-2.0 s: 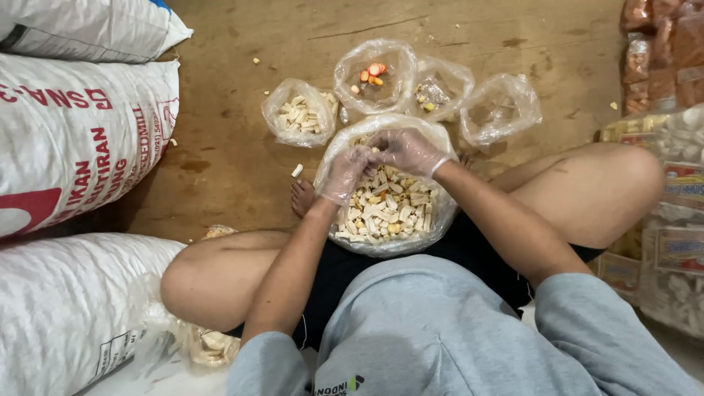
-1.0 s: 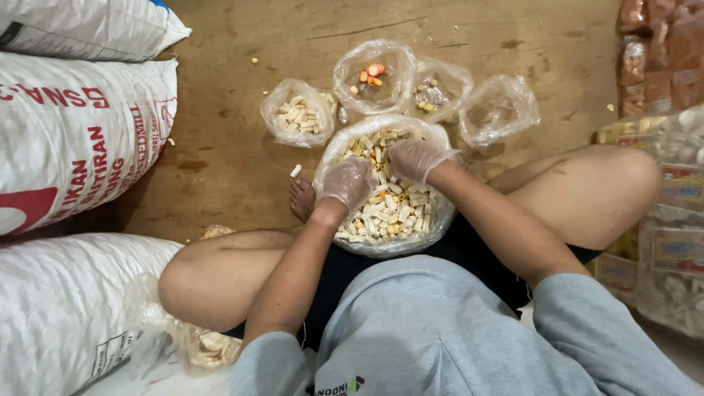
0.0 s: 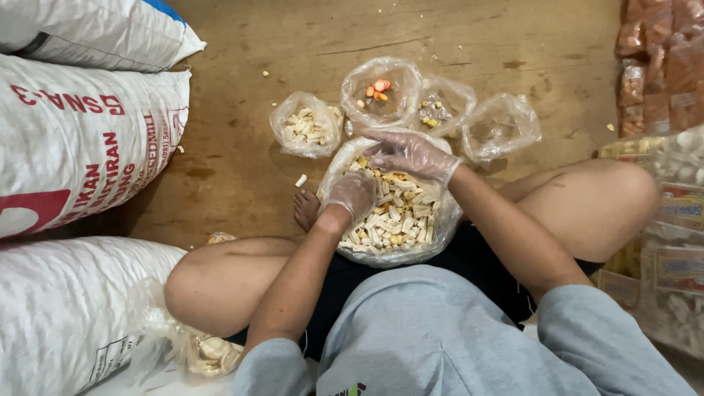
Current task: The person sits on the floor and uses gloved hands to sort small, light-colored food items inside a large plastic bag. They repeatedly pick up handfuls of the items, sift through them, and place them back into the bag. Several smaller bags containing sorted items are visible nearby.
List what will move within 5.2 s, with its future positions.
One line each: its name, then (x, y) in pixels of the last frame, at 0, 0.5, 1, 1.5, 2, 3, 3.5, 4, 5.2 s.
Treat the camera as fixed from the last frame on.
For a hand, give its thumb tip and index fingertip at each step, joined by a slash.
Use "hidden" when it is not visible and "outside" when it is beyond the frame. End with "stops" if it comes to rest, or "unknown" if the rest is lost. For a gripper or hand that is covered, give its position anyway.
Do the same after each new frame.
left hand: (367, 197)/(365, 198) (374, 191)/(372, 192) (374, 177)/(377, 175) (324, 137)/(313, 122) (364, 202)/(363, 208) (373, 195)/(372, 194) (326, 139)/(308, 127) (375, 183)/(374, 190) (358, 165)/(344, 149)
right hand: (375, 163)/(362, 128) (396, 182)/(400, 182) (395, 172)/(401, 176) (403, 161)/(410, 162) (407, 185)/(411, 182) (395, 188)/(402, 190) (392, 185)/(400, 187) (379, 206)/(394, 200) (391, 181)/(396, 181)

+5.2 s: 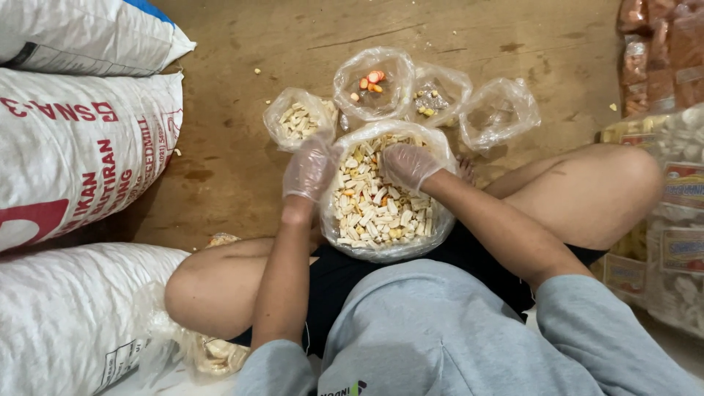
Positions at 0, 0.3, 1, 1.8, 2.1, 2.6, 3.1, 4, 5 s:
left hand: (352, 159)/(338, 143) (380, 189)/(372, 179) (358, 184)/(356, 187) (373, 192)/(365, 190) (375, 187)/(368, 185) (376, 187)/(367, 185) (377, 188)/(367, 186) (383, 184)/(371, 184) (382, 189)/(374, 184)
right hand: (388, 173)/(394, 173) (389, 161)/(394, 163) (391, 151)/(391, 160) (399, 154)/(404, 160) (391, 159)/(396, 172) (392, 161)/(400, 170) (387, 162)/(391, 161) (388, 143)/(395, 145) (406, 107)/(408, 89)

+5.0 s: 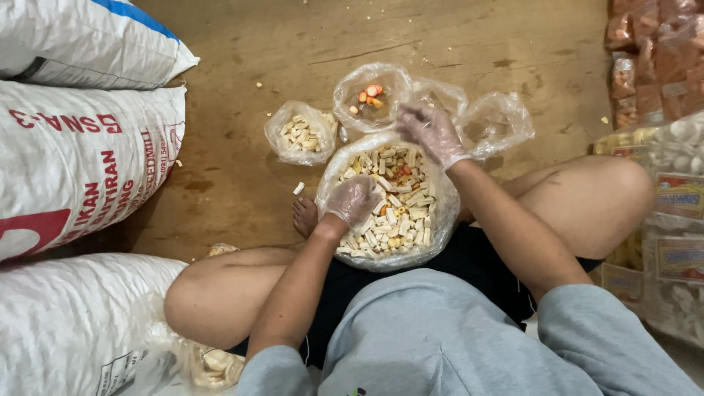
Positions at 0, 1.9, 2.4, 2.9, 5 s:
left hand: (380, 199)/(373, 194) (319, 144)/(299, 130) (366, 179)/(361, 182) (366, 192)/(364, 188) (322, 171)/(319, 170)
right hand: (403, 119)/(405, 102) (377, 154)/(375, 147) (376, 172)/(380, 173) (382, 167)/(388, 173) (372, 187)/(382, 180)

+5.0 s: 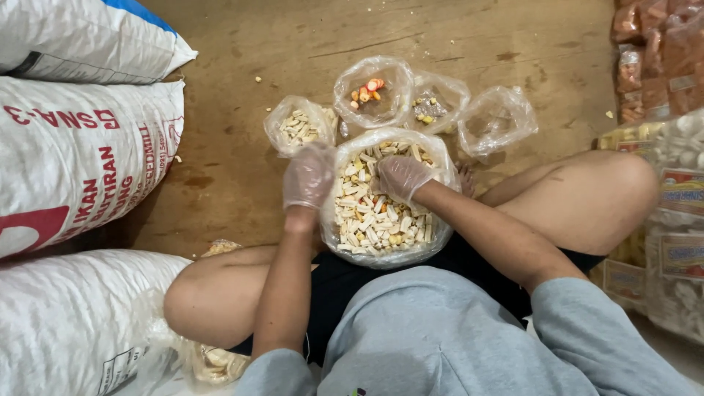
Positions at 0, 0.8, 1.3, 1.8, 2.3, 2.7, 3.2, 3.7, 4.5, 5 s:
left hand: (324, 168)/(321, 167) (349, 161)/(332, 150) (355, 166)/(349, 164) (363, 183)/(359, 186) (361, 183)/(357, 181) (368, 182)/(359, 179) (366, 182)/(357, 176) (318, 143)/(295, 133) (350, 149)/(339, 146) (346, 158)/(331, 158)
right hand: (374, 184)/(385, 177) (369, 156)/(371, 151) (373, 178)/(380, 176) (372, 181)/(381, 179) (391, 182)/(403, 177) (404, 174)/(412, 176) (403, 193)/(414, 192) (406, 188)/(416, 188) (378, 178)/(381, 170) (383, 175)/(386, 175)

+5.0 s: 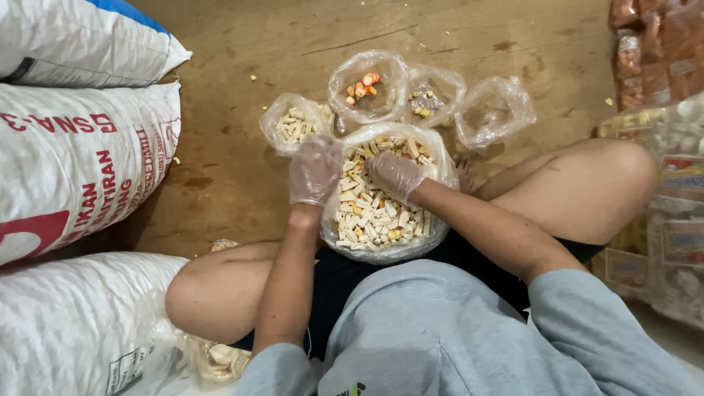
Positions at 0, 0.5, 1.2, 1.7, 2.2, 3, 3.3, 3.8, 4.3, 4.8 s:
left hand: (344, 156)/(329, 156) (355, 178)/(352, 183) (352, 178)/(352, 184) (357, 180)/(352, 177) (359, 182)/(351, 175) (372, 166)/(371, 168) (368, 186)/(367, 182) (367, 188)/(366, 183) (364, 189)/(365, 181) (360, 185)/(357, 181)
right hand: (383, 172)/(385, 171) (377, 166)/(375, 162) (423, 108)/(423, 93) (389, 150)/(388, 145) (377, 183)/(380, 176) (408, 116)/(405, 102) (391, 122)/(391, 115) (374, 180)/(377, 175) (384, 179)/(388, 181) (379, 178)/(380, 176)

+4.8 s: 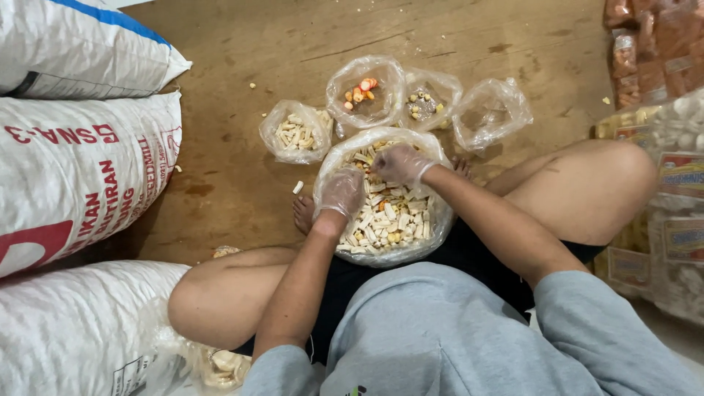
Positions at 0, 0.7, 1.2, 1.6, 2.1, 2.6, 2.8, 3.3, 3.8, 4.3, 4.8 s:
left hand: (358, 186)/(355, 183) (352, 191)/(348, 175) (366, 186)/(366, 183) (356, 162)/(353, 157) (382, 178)/(372, 169) (320, 143)/(295, 146) (326, 151)/(306, 156) (362, 191)/(359, 192) (356, 186)/(349, 183) (356, 186)/(351, 182) (365, 177)/(364, 182)
right hand: (376, 179)/(377, 177) (426, 81)/(436, 72) (381, 182)/(385, 176) (371, 162)/(359, 152) (377, 171)/(379, 161) (375, 162)/(377, 154) (381, 178)/(389, 171) (374, 177)/(380, 175) (376, 177)/(382, 173) (371, 186)/(383, 180) (374, 153)/(374, 149)

